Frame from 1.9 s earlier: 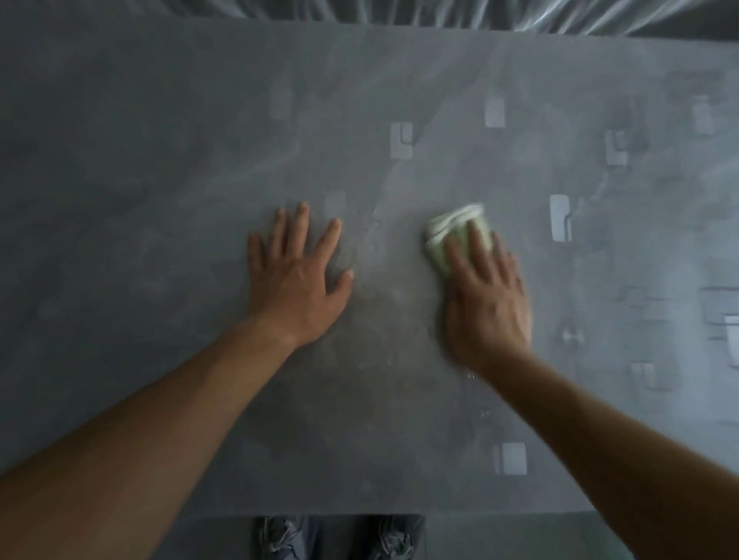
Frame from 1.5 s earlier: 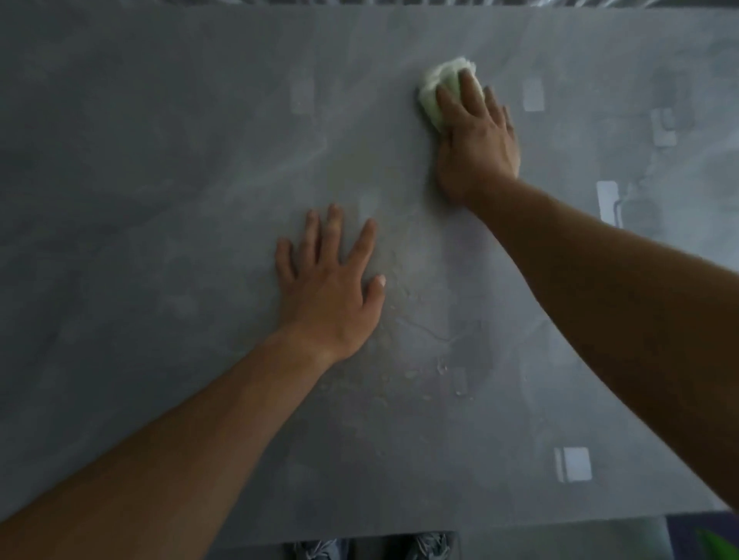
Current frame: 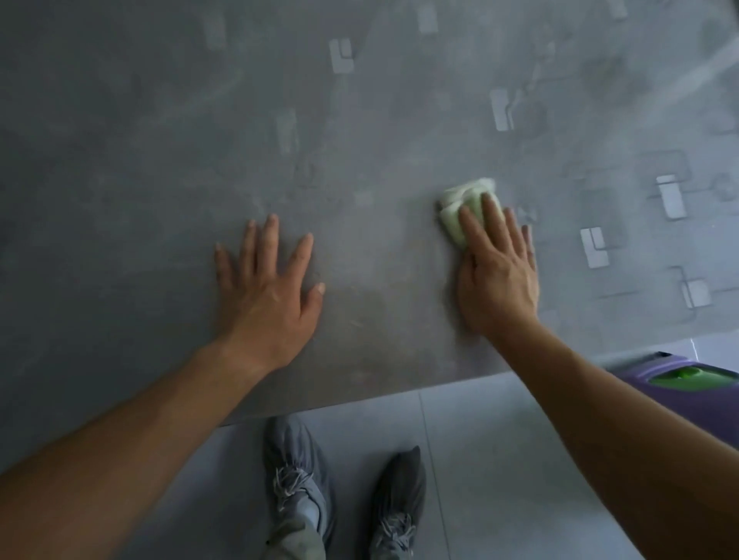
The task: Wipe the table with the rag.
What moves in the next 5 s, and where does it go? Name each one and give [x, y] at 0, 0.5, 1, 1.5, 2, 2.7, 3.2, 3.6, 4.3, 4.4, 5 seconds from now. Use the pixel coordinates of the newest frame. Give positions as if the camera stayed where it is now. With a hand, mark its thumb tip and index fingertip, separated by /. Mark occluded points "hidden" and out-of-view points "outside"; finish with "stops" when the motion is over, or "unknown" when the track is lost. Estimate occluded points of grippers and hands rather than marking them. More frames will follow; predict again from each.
folded light green rag: [470, 212] [476, 256] [426, 273] [323, 261] [314, 197] [328, 64] outside outside outside outside [269, 62]
left hand: [317, 287]/[303, 239] [338, 302]/[321, 248] [310, 293]/[310, 243] [250, 240]/[230, 188] [241, 176]/[222, 118] [234, 113]/[205, 56] [235, 81]/[209, 32] [236, 80]/[211, 36] [230, 80]/[204, 36] [220, 75]/[190, 36] [198, 121]/[179, 74]
right hand: [468, 257]/[463, 210] [466, 304]/[467, 250] [416, 321]/[415, 265] [335, 307]/[313, 258] [325, 240]/[308, 197] [336, 101]/[324, 62] [339, 4]/outside outside outside [275, 34]/outside [289, 98]/[269, 64]

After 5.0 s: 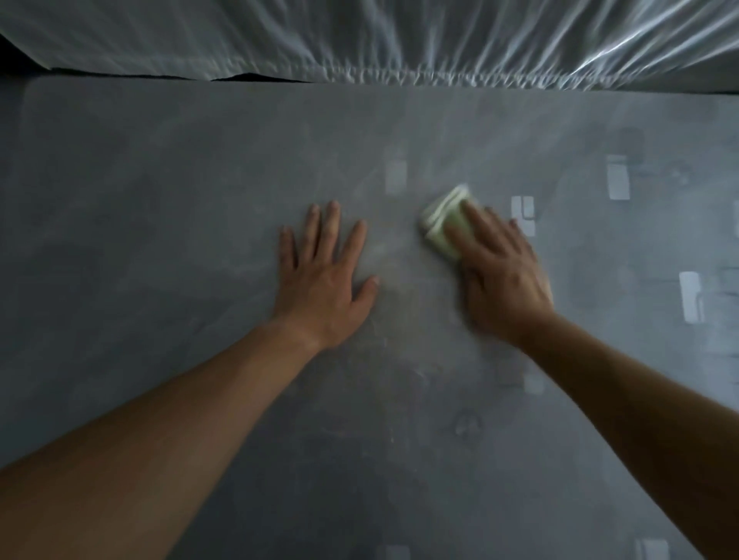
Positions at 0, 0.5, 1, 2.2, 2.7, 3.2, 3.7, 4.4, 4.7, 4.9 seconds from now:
folded light green rag: [453, 222] [481, 234] [475, 278] [475, 424] [459, 475] [433, 420] [407, 334] [404, 227] [382, 188] [417, 108]
left hand: [374, 278]/[356, 220] [351, 293]/[341, 238] [347, 368]/[339, 302] [340, 456]/[329, 388] [339, 447]/[327, 388] [313, 420]/[305, 369] [305, 377]/[293, 320] [308, 255]/[289, 199] [306, 221]/[284, 168] [305, 222]/[283, 170]
right hand: [468, 263]/[451, 222] [477, 274]/[475, 227] [465, 321]/[469, 270] [474, 470]/[467, 413] [454, 521]/[455, 463] [413, 456]/[423, 406] [391, 373]/[398, 324] [408, 271]/[401, 222] [393, 233]/[378, 190] [411, 151]/[410, 103]

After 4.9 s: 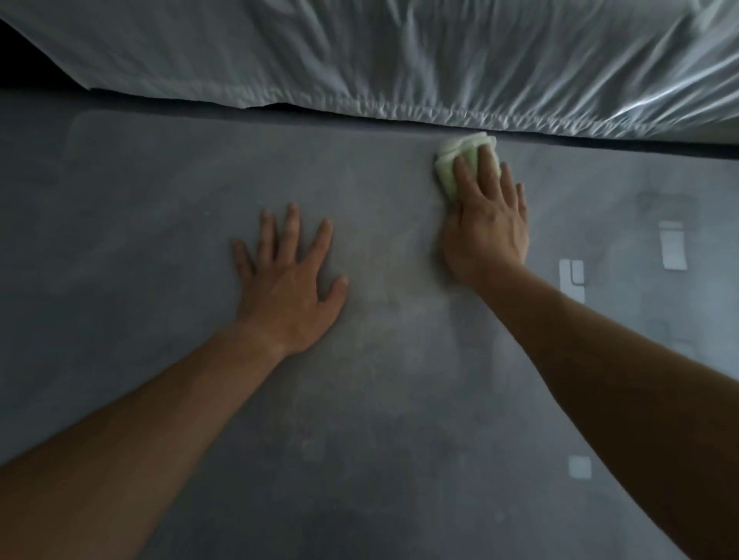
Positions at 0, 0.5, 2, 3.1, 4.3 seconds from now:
folded light green rag: [466, 166] [376, 176] [386, 204] [341, 343] [330, 524]
left hand: [344, 276]/[323, 219] [344, 276]/[324, 220] [304, 324]/[290, 261] [260, 376]/[259, 313] [227, 553]/[230, 489]
right hand: [457, 208]/[458, 159] [390, 223]/[369, 175] [378, 246]/[378, 196] [353, 392]/[341, 337] outside/[330, 519]

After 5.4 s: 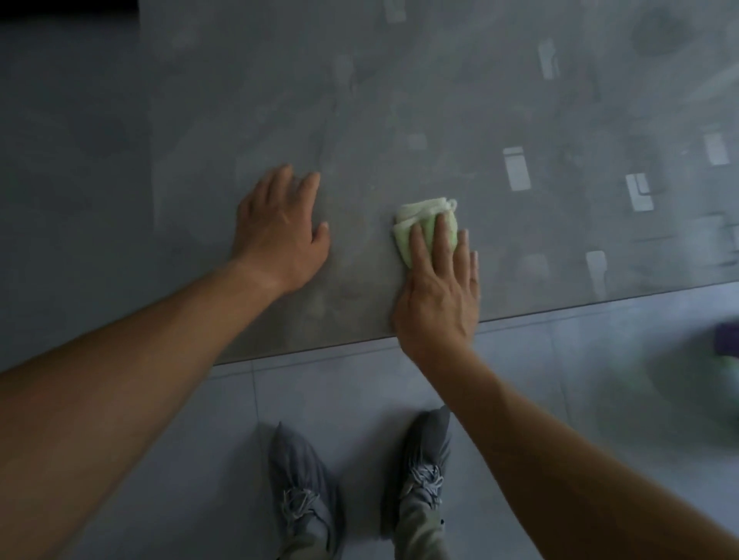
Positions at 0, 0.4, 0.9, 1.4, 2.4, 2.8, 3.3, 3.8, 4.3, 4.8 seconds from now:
folded light green rag: [425, 233] [415, 181] [355, 208] [321, 172] [357, 50] outside outside outside outside outside
left hand: [322, 223]/[308, 170] [291, 212]/[285, 173] [278, 203]/[285, 174] [258, 193]/[266, 170] [295, 57]/[272, 11] [296, 52]/[270, 11] [292, 41]/[271, 10] [291, 37]/outside [285, 27]/outside [252, 58]/[223, 22]
right hand: [412, 277]/[421, 220] [405, 223]/[406, 172] [352, 259]/[348, 204] [321, 209]/[318, 171] [372, 89]/[355, 49] [394, 28]/outside outside outside outside outside

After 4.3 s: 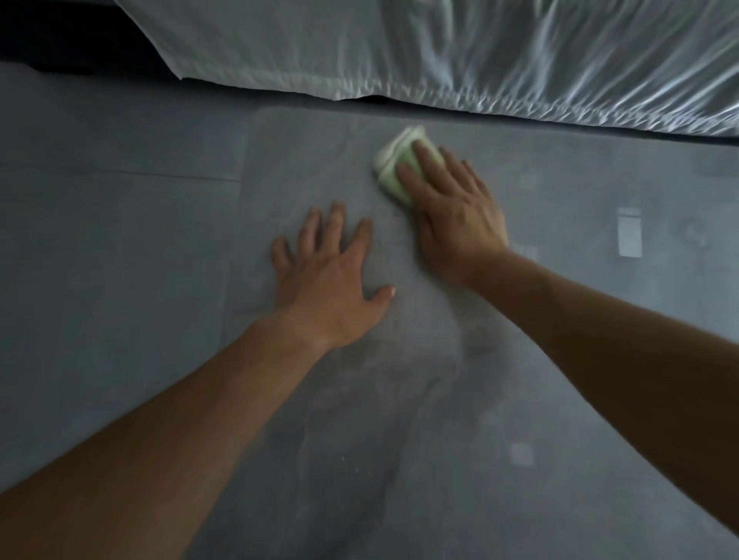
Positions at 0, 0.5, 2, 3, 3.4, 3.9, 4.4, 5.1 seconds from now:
folded light green rag: [408, 165] [391, 183] [365, 372] [420, 448] [417, 507] outside outside [266, 553]
left hand: [394, 284]/[364, 215] [348, 315]/[325, 257] [317, 420]/[309, 353] [288, 559]/[282, 484] outside/[276, 526] outside/[277, 524] outside outside/[187, 534]
right hand: [423, 213]/[404, 166] [418, 219]/[391, 182] [377, 428]/[359, 374] [416, 501]/[413, 436] [414, 558]/[409, 496] outside outside outside/[267, 548]

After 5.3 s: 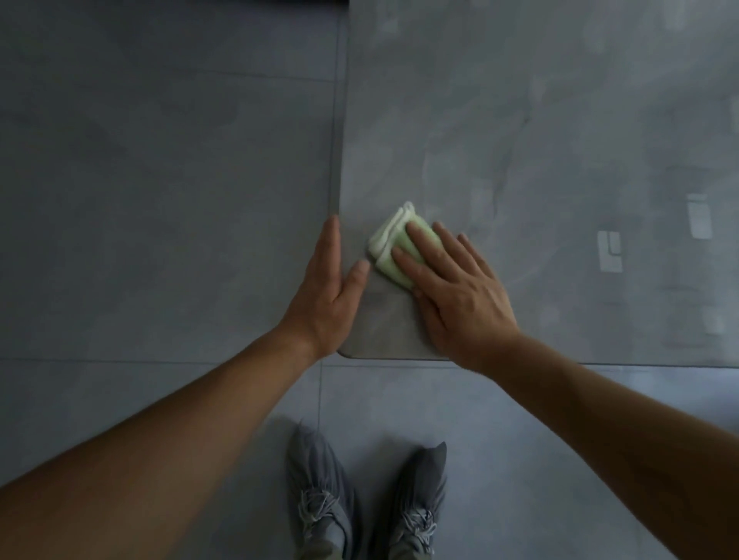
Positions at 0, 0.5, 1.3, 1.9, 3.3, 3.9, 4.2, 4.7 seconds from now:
folded light green rag: [402, 246] [368, 313] [416, 138] [386, 69] outside outside outside outside
left hand: [364, 261]/[332, 215] [363, 161]/[334, 139] [372, 138]/[338, 108] [373, 88]/[341, 68] [413, 37]/outside [405, 35]/outside [405, 35]/outside [399, 88]/[363, 56]
right hand: [418, 285]/[399, 247] [397, 342]/[362, 315] [426, 175]/[410, 140] [413, 95]/[386, 67] outside outside outside [405, 17]/outside

